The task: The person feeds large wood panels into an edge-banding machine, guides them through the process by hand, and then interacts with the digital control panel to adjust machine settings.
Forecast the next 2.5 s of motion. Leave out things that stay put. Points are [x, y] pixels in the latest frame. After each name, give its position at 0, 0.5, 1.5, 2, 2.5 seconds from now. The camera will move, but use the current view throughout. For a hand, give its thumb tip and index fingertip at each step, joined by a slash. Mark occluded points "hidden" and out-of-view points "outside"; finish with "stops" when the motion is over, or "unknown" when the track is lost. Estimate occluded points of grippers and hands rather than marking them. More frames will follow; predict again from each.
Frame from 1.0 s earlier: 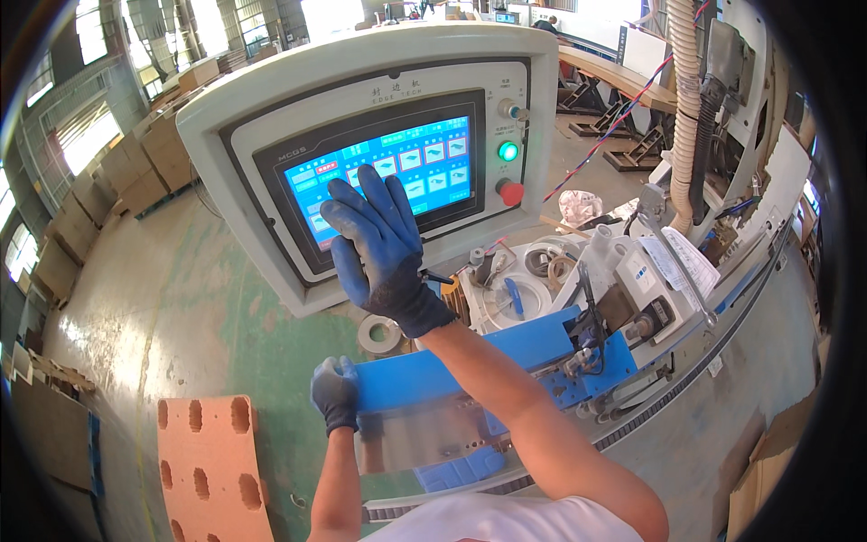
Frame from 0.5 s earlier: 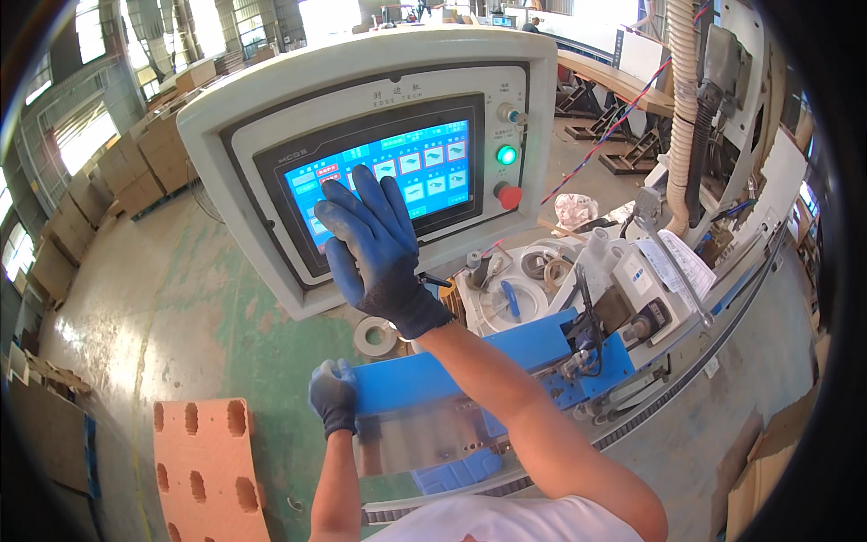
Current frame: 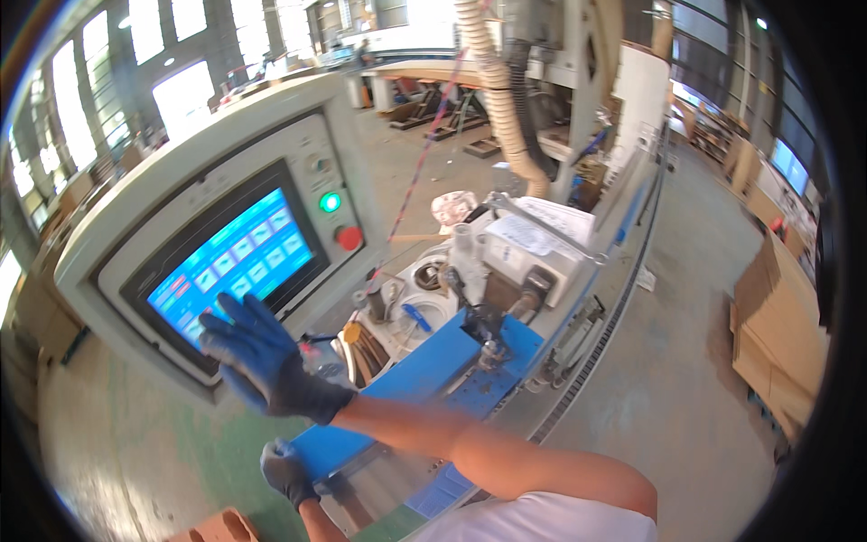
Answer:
left hand: [280, 441]/[285, 451] [284, 434]/[295, 439] [289, 415]/[287, 426] [284, 411]/[281, 412] [383, 477]/[371, 467]
right hand: [233, 363]/[213, 339] [334, 478]/[319, 464] [534, 498]/[534, 488] [576, 532]/[575, 530] [605, 541]/[601, 540]

